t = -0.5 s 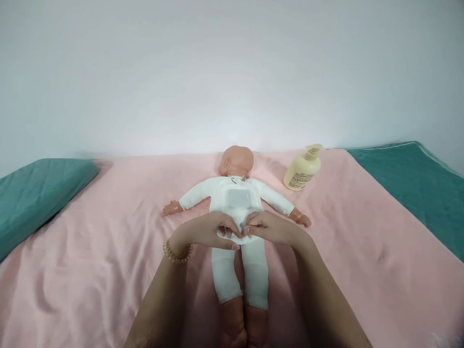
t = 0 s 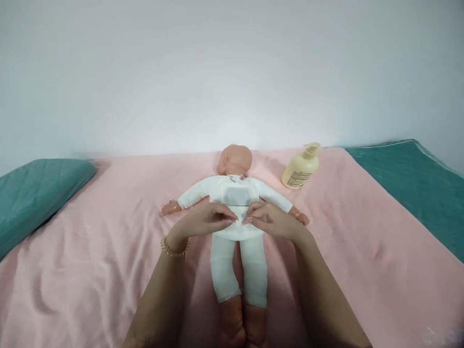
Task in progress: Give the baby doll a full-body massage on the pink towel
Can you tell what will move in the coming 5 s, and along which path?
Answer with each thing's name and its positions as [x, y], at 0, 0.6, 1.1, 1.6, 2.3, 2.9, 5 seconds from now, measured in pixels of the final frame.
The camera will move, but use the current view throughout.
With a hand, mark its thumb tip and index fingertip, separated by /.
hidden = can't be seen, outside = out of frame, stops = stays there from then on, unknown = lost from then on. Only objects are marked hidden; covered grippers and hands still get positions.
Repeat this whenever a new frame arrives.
baby doll with white cloth body: [237, 216] [236, 215] [237, 215] [237, 215] [236, 217] [237, 216] [242, 230]
left hand: [231, 220]/[237, 221] [234, 219]/[239, 220] [235, 215]/[238, 219] [234, 205]/[235, 211] [229, 190]/[236, 187] [231, 193]/[233, 184] [217, 190]/[223, 187]
right hand: [247, 218]/[251, 226] [247, 217]/[242, 228] [246, 211]/[243, 220] [248, 203]/[243, 213] [245, 186]/[239, 188] [242, 185]/[236, 185] unknown

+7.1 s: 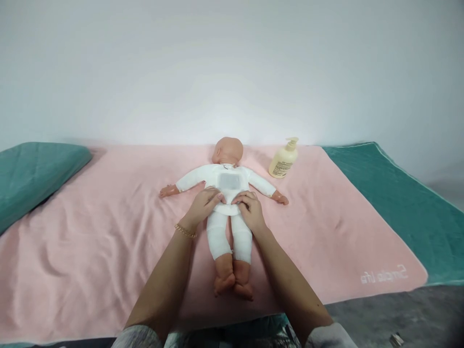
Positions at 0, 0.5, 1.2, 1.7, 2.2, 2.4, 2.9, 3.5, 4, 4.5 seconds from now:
left hand: [223, 192]/[226, 204] [222, 192]/[228, 195] [216, 186]/[224, 191] [214, 176]/[221, 183] [226, 173]/[228, 178] [228, 175]/[228, 179] [227, 174]/[229, 175] [226, 175]/[226, 171] [227, 175]/[225, 172] [228, 176]/[224, 168]
right hand: [241, 203]/[231, 204] [241, 198]/[234, 199] [241, 197]/[236, 192] [244, 180]/[238, 182] [234, 173]/[230, 178] [233, 173]/[230, 179] [233, 173]/[230, 177] [234, 173]/[229, 171] stops

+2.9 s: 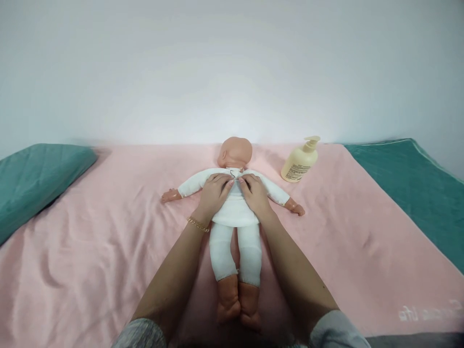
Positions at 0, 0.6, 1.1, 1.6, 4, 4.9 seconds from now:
left hand: [232, 180]/[235, 180] [231, 181]/[231, 176] [233, 181]/[231, 176] [234, 181]/[229, 172] [225, 197]/[232, 200] [228, 188]/[230, 195]
right hand: [240, 178]/[236, 182] [240, 178]/[235, 176] [238, 178]/[234, 176] [238, 179]/[234, 174] [243, 200]/[241, 209] [247, 188]/[243, 196]

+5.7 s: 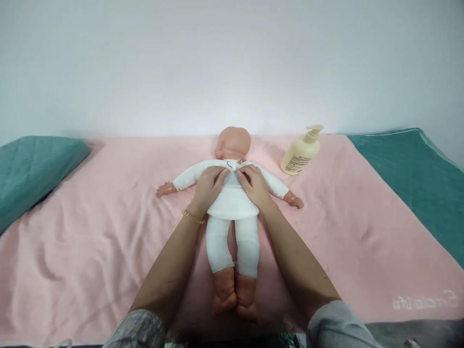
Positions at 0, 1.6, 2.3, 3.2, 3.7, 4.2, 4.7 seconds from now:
left hand: [226, 170]/[230, 172] [228, 172]/[229, 167] [231, 201]/[231, 209] [225, 215]/[237, 208] [214, 205]/[231, 200] [218, 203]/[232, 200] [223, 195]/[235, 195]
right hand: [238, 171]/[234, 173] [235, 173]/[232, 166] [238, 205]/[243, 215] [244, 201]/[236, 205] [250, 195]/[240, 198] [250, 196]/[241, 200] [248, 190]/[239, 195]

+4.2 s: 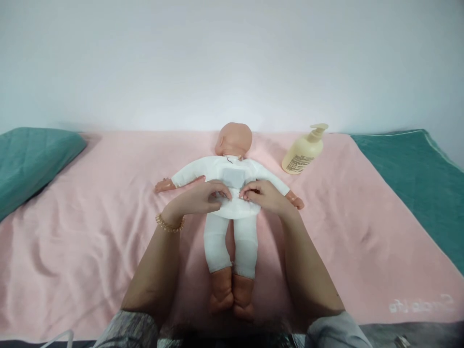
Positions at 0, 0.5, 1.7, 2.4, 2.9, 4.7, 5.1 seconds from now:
left hand: [217, 201]/[231, 199] [222, 193]/[234, 194] [225, 171]/[228, 166] [227, 172]/[228, 166] [227, 172]/[228, 165] [229, 226]/[234, 214] [219, 217]/[228, 202]
right hand: [249, 195]/[240, 199] [248, 189]/[238, 194] [238, 172]/[233, 167] [235, 172]/[232, 165] [235, 172]/[233, 163] [241, 202]/[239, 210] [241, 197]/[236, 205]

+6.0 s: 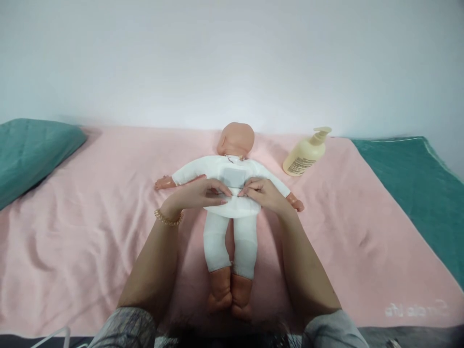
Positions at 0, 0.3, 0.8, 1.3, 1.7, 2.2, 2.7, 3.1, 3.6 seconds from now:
left hand: [226, 198]/[230, 195] [225, 190]/[227, 192] [222, 172]/[226, 171] [231, 173]/[231, 172] [230, 174]/[231, 166] [230, 174]/[230, 165] [230, 173]/[226, 160] [220, 167]/[221, 161] [199, 175]/[196, 183]
right hand: [245, 190]/[238, 197] [248, 186]/[240, 192] [246, 172]/[240, 175] [238, 172]/[234, 175] [237, 173]/[233, 167] [236, 173]/[233, 165] stops

